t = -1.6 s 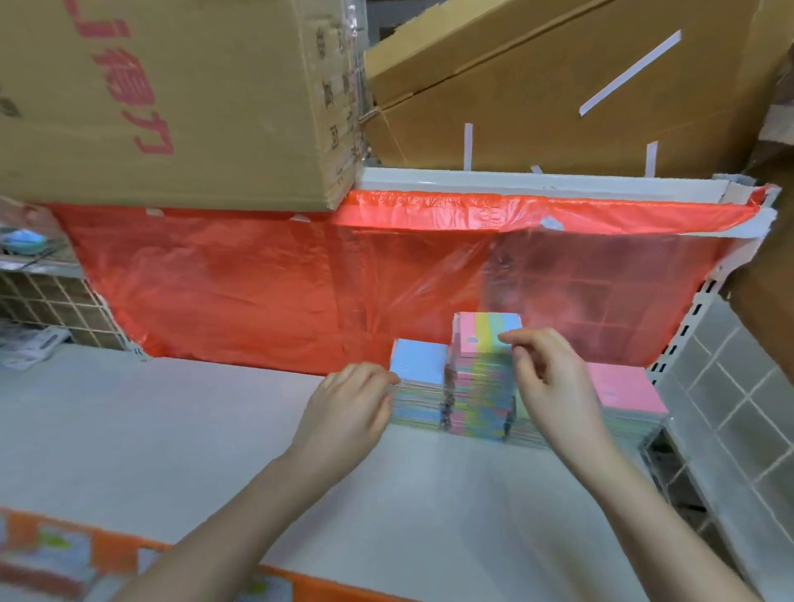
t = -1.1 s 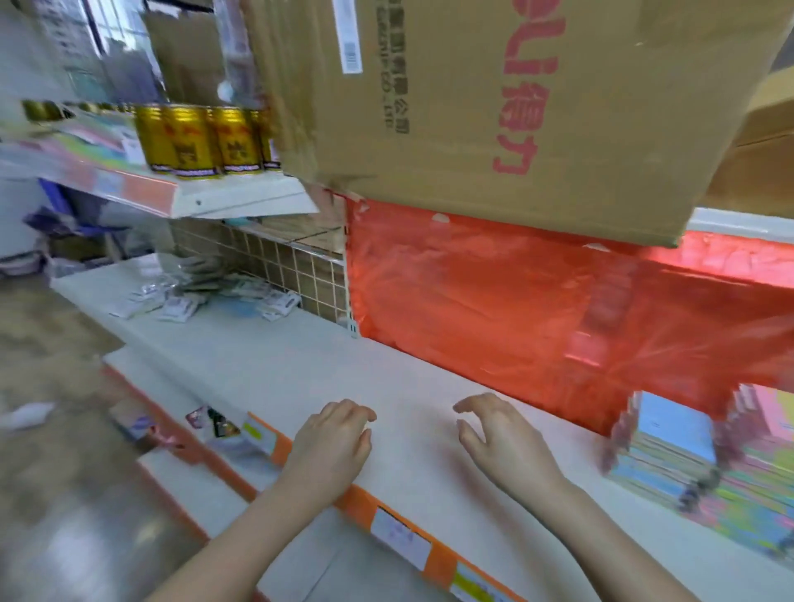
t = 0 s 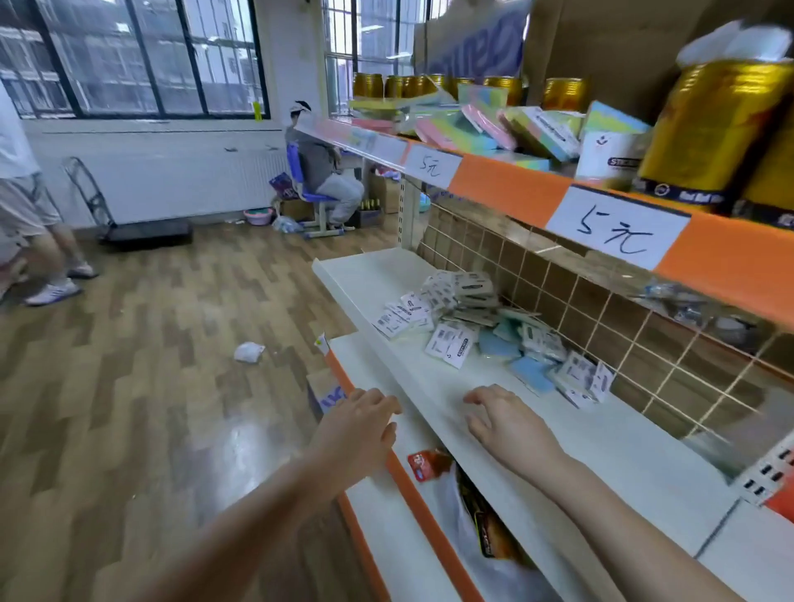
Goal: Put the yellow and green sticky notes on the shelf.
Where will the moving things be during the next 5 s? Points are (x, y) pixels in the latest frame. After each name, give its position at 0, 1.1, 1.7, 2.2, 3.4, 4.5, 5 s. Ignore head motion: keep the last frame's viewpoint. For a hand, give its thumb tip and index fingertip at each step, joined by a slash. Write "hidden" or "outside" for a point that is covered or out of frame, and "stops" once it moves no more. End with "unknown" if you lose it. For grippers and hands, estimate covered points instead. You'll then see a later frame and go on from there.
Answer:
yellow sticky note pad: (412, 310) (412, 300) (419, 294) (468, 346) (538, 430) outside hidden
green sticky note pad: (452, 343) (428, 325) (450, 323) (508, 403) (580, 481) outside hidden
yellow sticky note pad: (392, 323) (379, 313) (423, 356) (470, 402) (470, 402) hidden hidden
left hand: (395, 414)/(405, 397) (419, 329)/(415, 306) (421, 318)/(424, 324) (476, 345)/(490, 327) (520, 457)/(560, 439) outside unknown
right hand: (469, 409)/(464, 393) (421, 347)/(447, 324) (457, 355)/(451, 347) (546, 421)/(547, 406) (559, 500)/(605, 475) outside unknown

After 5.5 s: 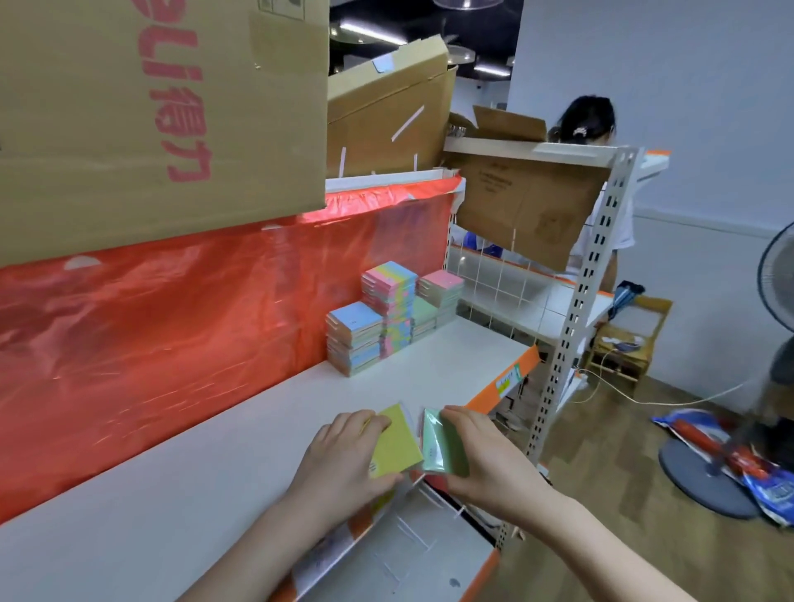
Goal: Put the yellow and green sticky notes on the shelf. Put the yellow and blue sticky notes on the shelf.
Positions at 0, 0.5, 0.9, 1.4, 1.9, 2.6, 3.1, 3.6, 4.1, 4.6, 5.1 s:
yellow sticky note pad: (395, 442) (400, 354) (385, 324) (349, 311) (334, 324) (319, 385) (323, 385) (320, 379) (322, 373) stops
green sticky note pad: (442, 443) (439, 342) (432, 305) (415, 301) (413, 311) (422, 300) (422, 300) (422, 300) (422, 300) hidden hidden
left hand: (402, 476)/(393, 417) (409, 364)/(399, 338) (402, 331)/(385, 300) (380, 309)/(357, 286) (374, 314)/(343, 301) (340, 375)/(321, 351) (334, 378)/(322, 356) (320, 373)/(321, 364) (293, 438)/(290, 423) outside/(83, 600) outside
right hand: (428, 470)/(436, 405) (441, 358)/(434, 318) (447, 309)/(433, 283) (426, 308)/(407, 289) (424, 316)/(400, 299) (415, 351)/(401, 356) (399, 370)/(382, 378) (396, 371)/(380, 376) (369, 396)/(357, 397) (223, 495)/(209, 498) outside

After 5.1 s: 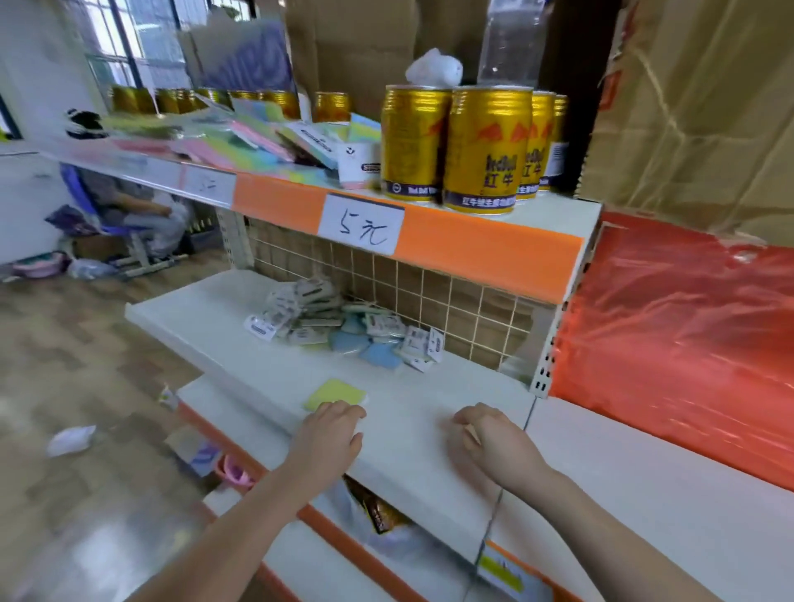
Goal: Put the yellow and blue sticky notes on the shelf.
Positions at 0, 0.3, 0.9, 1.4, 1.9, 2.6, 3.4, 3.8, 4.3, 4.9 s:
yellow sticky note pad: (335, 396) (351, 398) (351, 389) (374, 435) (410, 454) (432, 450) (476, 462) (536, 496) (548, 509) (561, 512)
blue sticky note pad: (381, 356) (381, 356) (375, 353) (422, 409) (455, 469) (487, 478) (555, 498) (635, 540) (670, 569) (631, 560)
left hand: (361, 426)/(366, 402) (357, 405)/(349, 377) (357, 386)/(352, 367) (381, 433)/(383, 399) (416, 454)/(409, 415) (416, 465)/(420, 426) (474, 490)/(475, 429) (537, 524)/(540, 445) (530, 522)/(556, 469) (549, 526)/(572, 480)
right hand: (465, 427)/(452, 414) (395, 387)/(400, 388) (376, 375)/(377, 359) (417, 439)/(421, 432) (440, 501)/(455, 454) (477, 502)/(499, 456) (562, 492)/(571, 459) (640, 558)/(669, 511) (688, 529)/(663, 521) (612, 576)/(626, 511)

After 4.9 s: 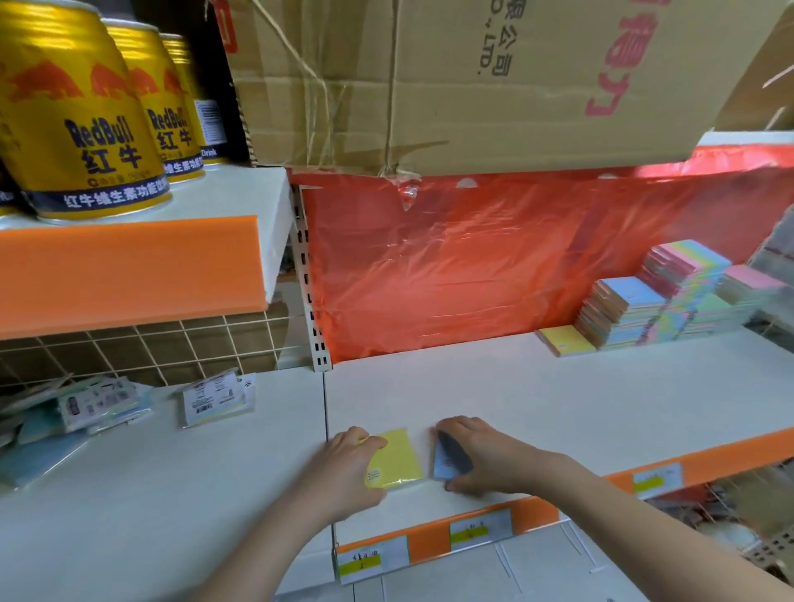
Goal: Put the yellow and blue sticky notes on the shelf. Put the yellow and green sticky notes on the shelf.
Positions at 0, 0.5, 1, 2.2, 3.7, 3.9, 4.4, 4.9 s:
yellow sticky note pad: (393, 459) (470, 426) (559, 400) (556, 348) (582, 339) (570, 337) stops
blue sticky note pad: (450, 457) (551, 433) (662, 403) (647, 360) (645, 280) (667, 276) (667, 276) hidden
left hand: (390, 481)/(390, 427) (486, 440)/(480, 391) (599, 413)/(575, 363) (577, 347)/(565, 322) (630, 305)/(611, 294) (606, 315)/(596, 309) (531, 436)/(524, 425) (377, 558)/(367, 533)
right hand: (445, 481)/(433, 422) (553, 458)/(531, 399) (656, 427)/(638, 371) (646, 376)/(619, 335) (644, 299)/(621, 281) (654, 300)/(633, 295) (570, 400)/(544, 397) (439, 467)/(411, 461)

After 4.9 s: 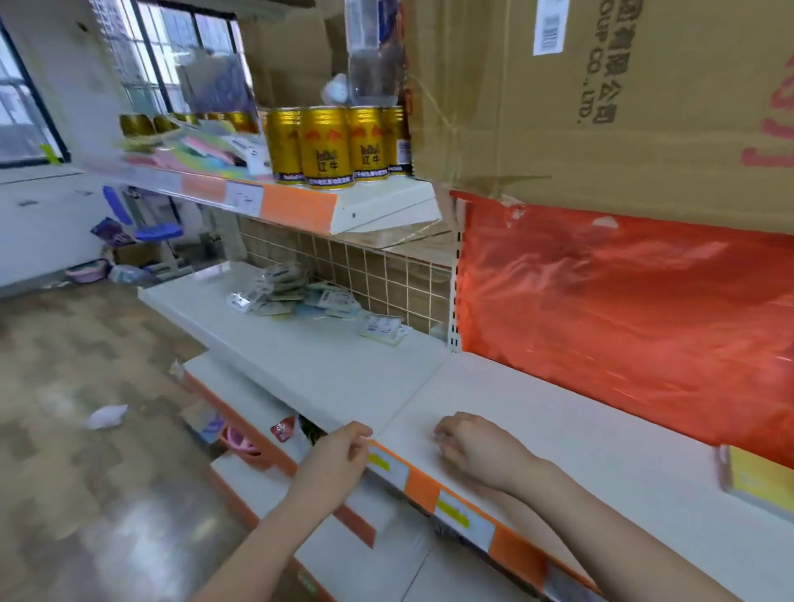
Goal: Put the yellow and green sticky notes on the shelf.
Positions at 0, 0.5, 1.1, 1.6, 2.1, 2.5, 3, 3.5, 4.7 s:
pile of packaged sticky notes: (292, 294) (292, 294) (292, 294) (279, 296) (290, 308) (301, 316) (310, 326) (310, 328) (343, 355)
left hand: (364, 443)/(372, 430) (233, 396)/(244, 387) (203, 324)/(210, 318) (213, 298)/(220, 290) (240, 271)/(248, 267) (266, 276)/(276, 272) (263, 291)/(274, 284) (268, 274)/(272, 268) (301, 307)/(316, 295)
right hand: (444, 437)/(435, 424) (297, 384)/(293, 376) (247, 311)/(245, 305) (255, 261)/(256, 261) (250, 266)/(263, 265) (259, 277)/(277, 277) (282, 306)/(308, 296) (275, 277)/(290, 274) (312, 310)/(338, 305)

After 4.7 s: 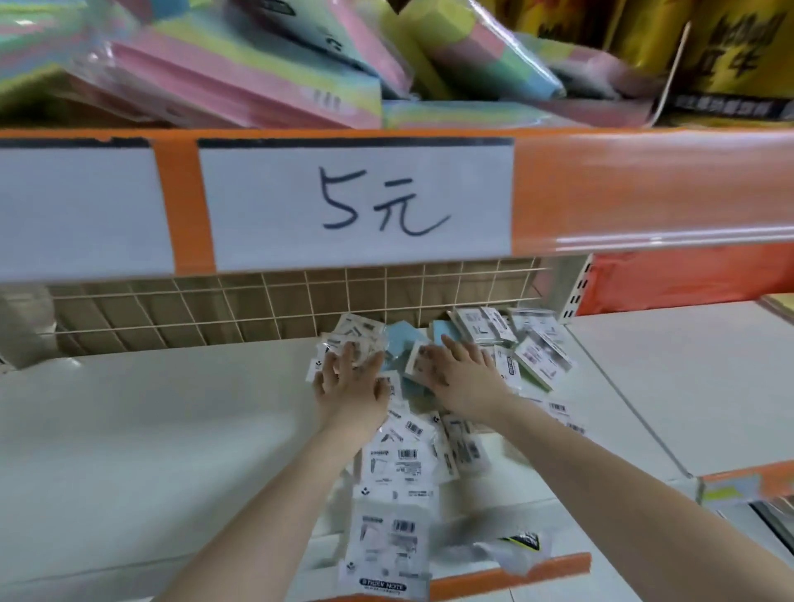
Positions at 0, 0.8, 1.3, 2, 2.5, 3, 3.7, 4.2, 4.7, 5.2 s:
pile of packaged sticky notes: (428, 403) (414, 382) (439, 377) (435, 380) (384, 375) stops
yellow sticky note pad: hidden hidden hidden (572, 416) (654, 356) (688, 413) (706, 409) outside outside outside
green sticky note pad: hidden hidden (599, 451) (620, 414) (715, 399) (753, 422) (752, 407) outside outside outside
left hand: (382, 374)/(382, 343) (411, 389)/(393, 378) (478, 385)/(463, 368) (590, 433)/(584, 386) (660, 335)/(641, 333) (693, 366)/(685, 363) (708, 424)/(705, 380) outside outside outside
right hand: (420, 369)/(428, 341) (442, 429)/(437, 419) (555, 388)/(533, 374) (607, 418)/(624, 396) (725, 359)/(731, 376) (754, 372)/(746, 378) (762, 428)/(738, 373) outside outside outside

